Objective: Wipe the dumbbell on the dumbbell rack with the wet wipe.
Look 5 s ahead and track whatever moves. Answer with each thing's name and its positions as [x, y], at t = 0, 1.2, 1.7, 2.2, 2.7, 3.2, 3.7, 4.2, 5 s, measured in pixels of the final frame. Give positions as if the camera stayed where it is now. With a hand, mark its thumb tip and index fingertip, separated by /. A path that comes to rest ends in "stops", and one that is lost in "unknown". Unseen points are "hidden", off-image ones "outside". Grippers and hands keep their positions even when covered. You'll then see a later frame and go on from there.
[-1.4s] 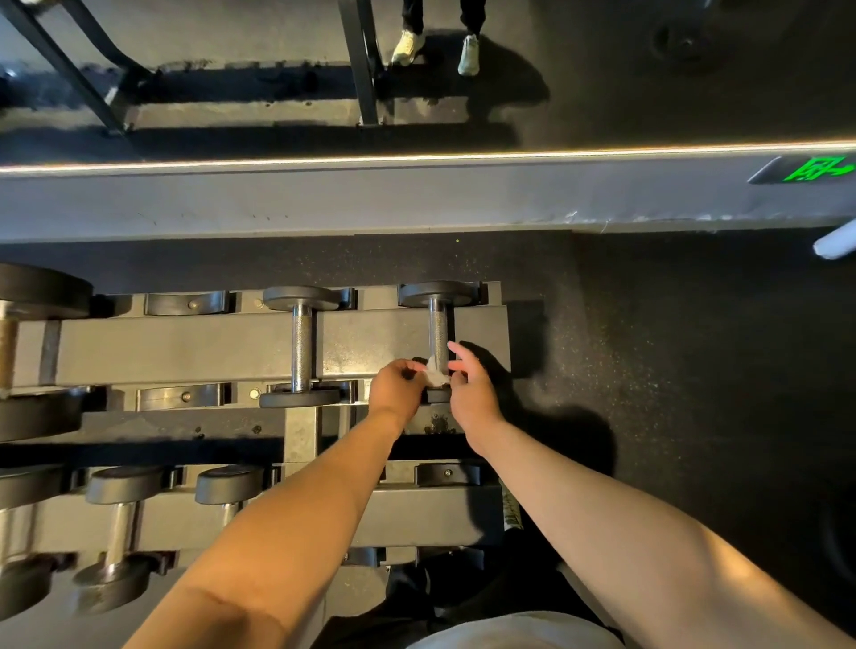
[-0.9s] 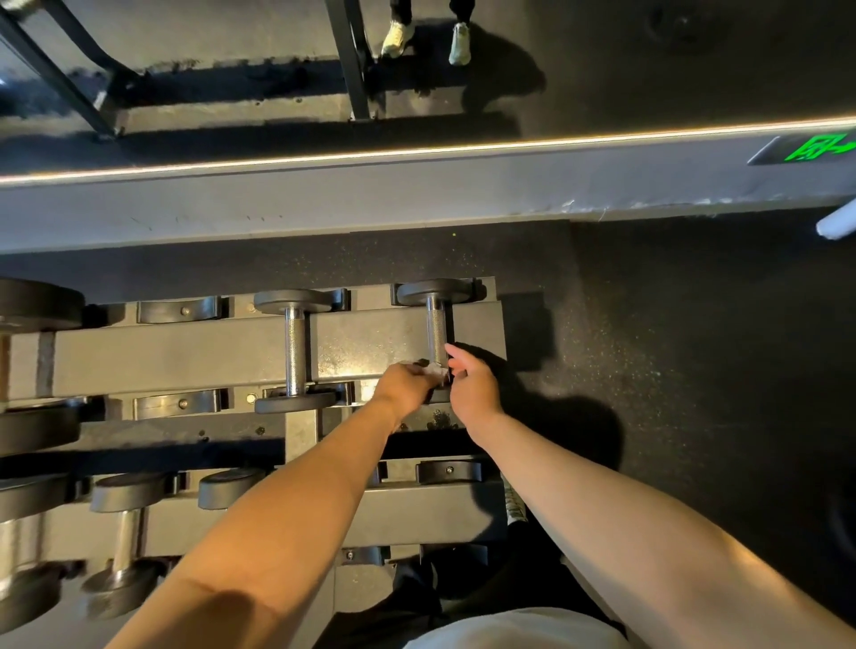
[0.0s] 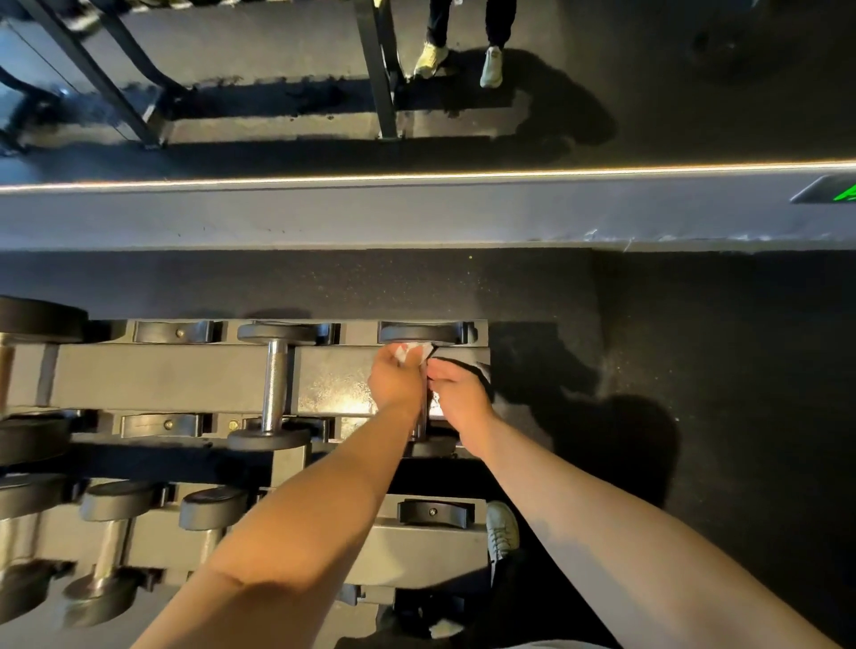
white wet wipe: [416, 352] [431, 358] [415, 348] [410, 364] [417, 350] [416, 349] [415, 349] [413, 382] [438, 405]
left hand: [413, 349]/[408, 353] [429, 390]/[417, 358] [410, 382]/[394, 348] [410, 380]/[398, 348] [394, 384]/[402, 349] [395, 385]/[401, 350] [391, 386]/[397, 362] [380, 412]/[397, 394] [388, 435]/[401, 426]
right hand: [436, 377]/[420, 364] [428, 366]/[432, 351] [395, 348]/[405, 352] [409, 354]/[399, 360] [398, 347]/[400, 353] [403, 345]/[404, 356] [398, 345]/[408, 356] [389, 391]/[408, 400] [442, 416]/[438, 400]

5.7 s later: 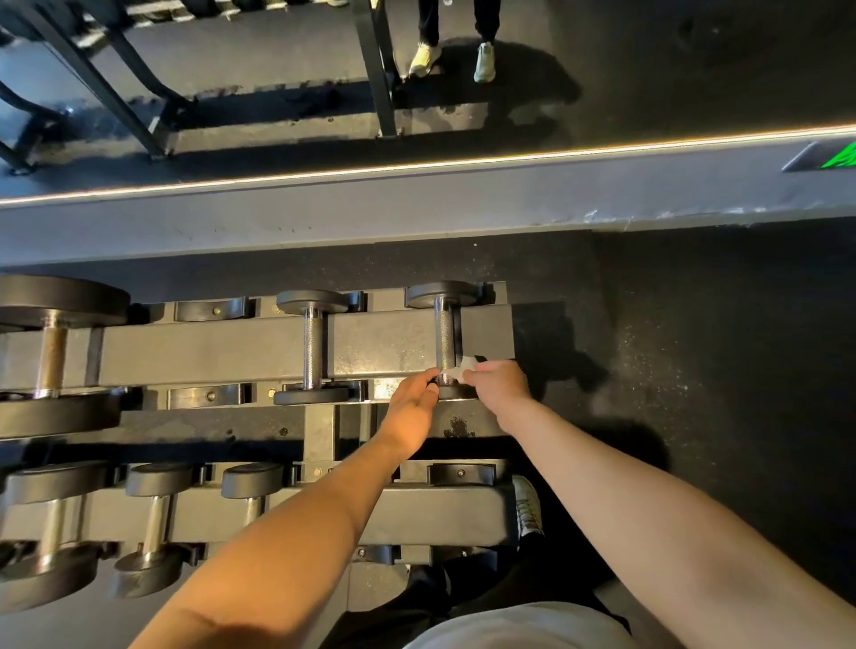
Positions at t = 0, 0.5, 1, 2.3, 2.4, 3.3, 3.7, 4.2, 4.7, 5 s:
white wet wipe: [461, 368] [439, 371] [459, 377] hidden hidden hidden hidden [447, 347] [445, 348] [444, 341]
left hand: [436, 385]/[441, 372] [438, 386]/[442, 385] [434, 386]/[437, 372] [441, 420]/[450, 375] [442, 413]/[453, 375] [430, 334]/[441, 315] [432, 366]/[445, 376] [448, 354]/[453, 331] [440, 375]/[440, 330] [433, 377]/[433, 331]
right hand: [470, 371]/[472, 365] [446, 389]/[437, 381] [471, 392]/[461, 380] [467, 377]/[454, 379] [466, 373]/[455, 370] [460, 375]/[467, 335] [458, 372]/[455, 342] [446, 347]/[440, 339] [457, 352]/[445, 352] [459, 328]/[448, 324]

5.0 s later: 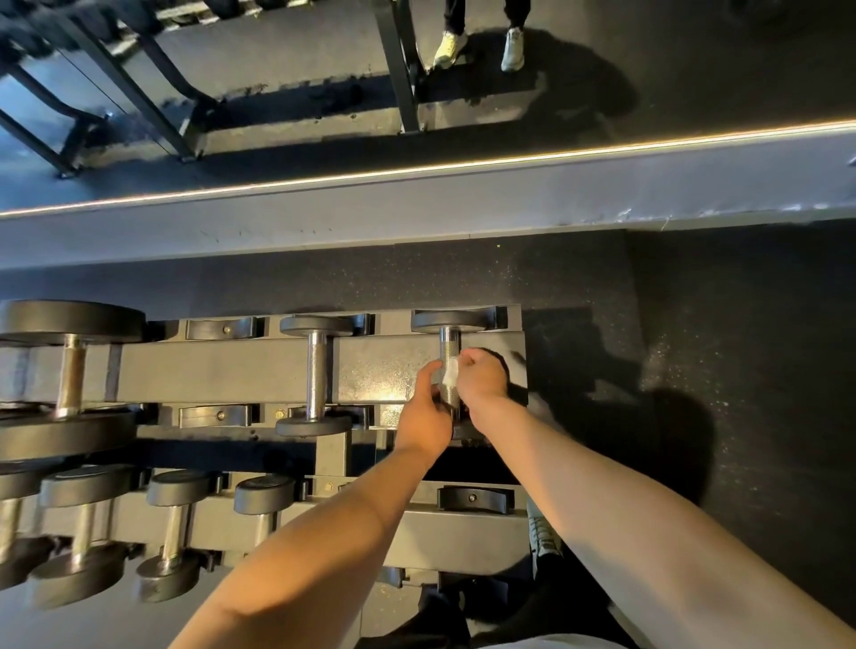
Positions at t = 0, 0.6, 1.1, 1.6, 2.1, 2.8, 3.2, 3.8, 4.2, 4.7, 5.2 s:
white wet wipe: [451, 372] [462, 350] [462, 372] [461, 394] [433, 397] [279, 385] [306, 341] [294, 358] [304, 362] [307, 397] [296, 407]
left hand: [438, 413]/[439, 362] [439, 410]/[439, 362] [423, 406]/[426, 367] [417, 405]/[423, 388] [410, 420]/[422, 402] [273, 386]/[281, 374] [300, 347]/[312, 339] [295, 360]/[309, 350] [300, 362]/[316, 360] [307, 404]/[317, 405] [291, 402]/[303, 410]
right hand: [467, 360]/[457, 354] [474, 341]/[474, 335] [464, 407]/[452, 405] [426, 412]/[454, 412] [431, 399]/[439, 404] [312, 383]/[304, 379] [326, 380]/[331, 357] [324, 388]/[328, 358] [324, 388]/[328, 358] [331, 386]/[333, 358] [324, 390]/[327, 366]

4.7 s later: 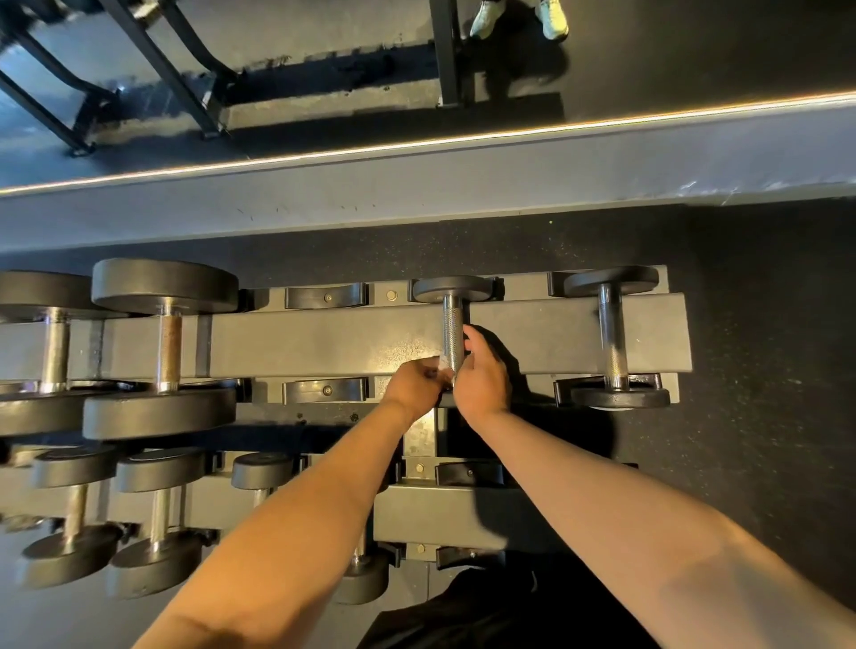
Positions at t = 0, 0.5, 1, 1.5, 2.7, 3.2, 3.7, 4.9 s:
white wet wipe: [443, 367] [442, 376] [454, 389] [450, 373] [443, 317] [437, 323] [441, 309] [435, 316]
left hand: [445, 374]/[453, 375] [438, 371]/[449, 379] [444, 392]/[445, 372] [454, 390]/[447, 358] [431, 346]/[442, 313] [446, 339]/[444, 312] [447, 349]/[445, 318] [442, 352]/[444, 309]
right hand: [472, 354]/[468, 324] [471, 357]/[465, 333] [462, 397]/[463, 380] [478, 381]/[475, 372] [449, 319]/[436, 310] [452, 311]/[433, 300] stops

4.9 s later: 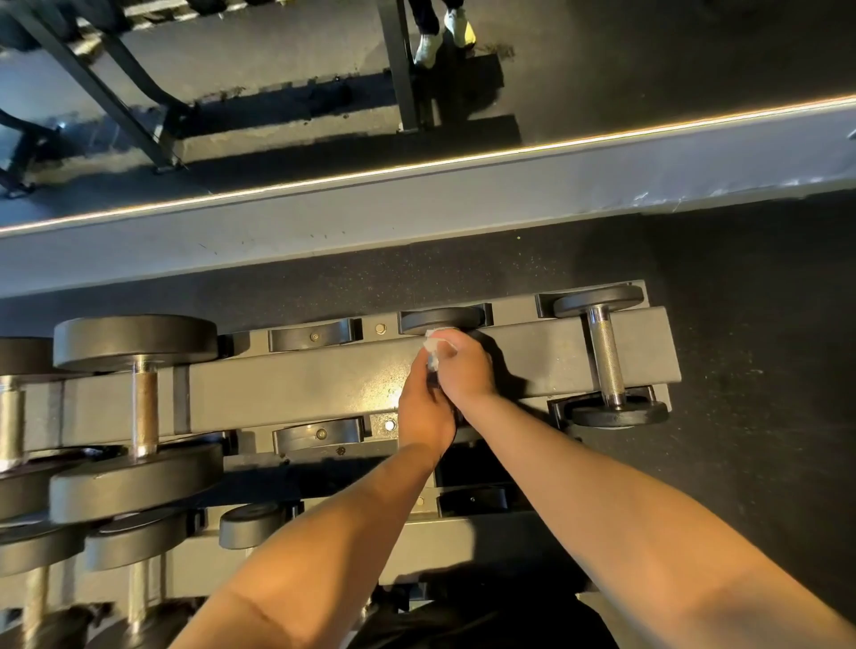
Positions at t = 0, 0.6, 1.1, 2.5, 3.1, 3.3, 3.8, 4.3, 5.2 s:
white wet wipe: [432, 349] [437, 341] [449, 389] [475, 390] [442, 397] [443, 400] [441, 401] [439, 401] [434, 346]
left hand: [442, 385]/[441, 342] [430, 389]/[431, 349] [419, 389]/[426, 357] [417, 411]/[429, 401] [438, 419]/[452, 412] [438, 412]/[450, 412] [444, 407]/[457, 419] [435, 417]/[445, 428] [431, 341]/[445, 350]
right hand: [449, 344]/[428, 336] [452, 343]/[431, 335] [461, 402]/[447, 408] [466, 404]/[482, 395] [445, 411]/[446, 423] [450, 411]/[441, 407] [486, 410]/[475, 387] [486, 410]/[475, 387] [452, 397]/[460, 360]

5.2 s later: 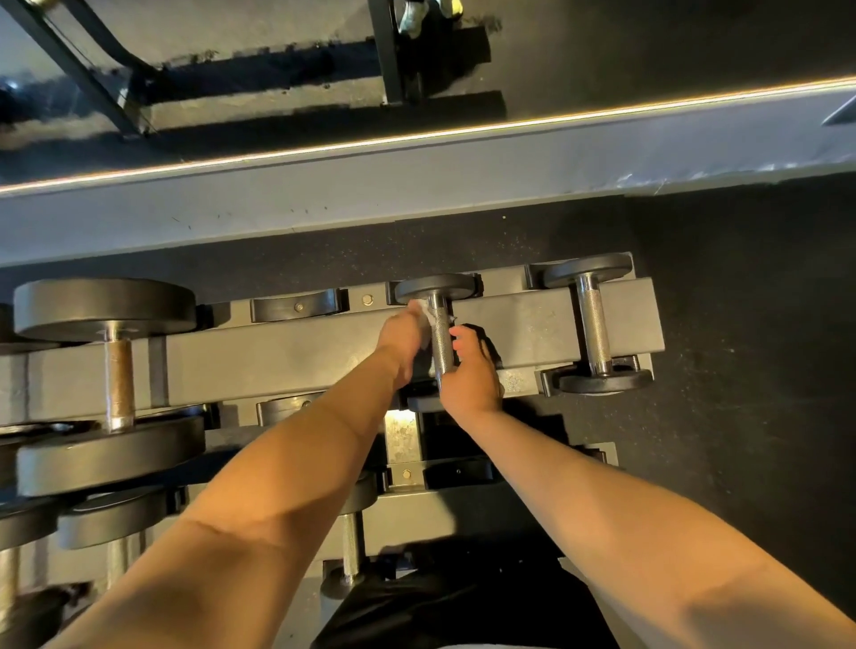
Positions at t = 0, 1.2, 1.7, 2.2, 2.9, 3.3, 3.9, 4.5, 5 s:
white wet wipe: [423, 316] [442, 375] [451, 319] [424, 309] [434, 313] hidden hidden [441, 370] [444, 352]
left hand: [420, 311]/[435, 320] [429, 373]/[442, 359] [433, 357]/[434, 327] [426, 362]/[427, 330] [420, 370]/[428, 327] [419, 369]/[435, 325] [417, 370]/[426, 325] [414, 363]/[419, 333] [414, 385]/[421, 370]
right hand: [441, 366]/[449, 329] [458, 363]/[457, 340] [464, 314]/[460, 304] [425, 302]/[439, 302] [443, 307]/[440, 301] [443, 358]/[431, 361] [445, 374]/[439, 377] [431, 377]/[440, 385] [446, 353]/[453, 361]

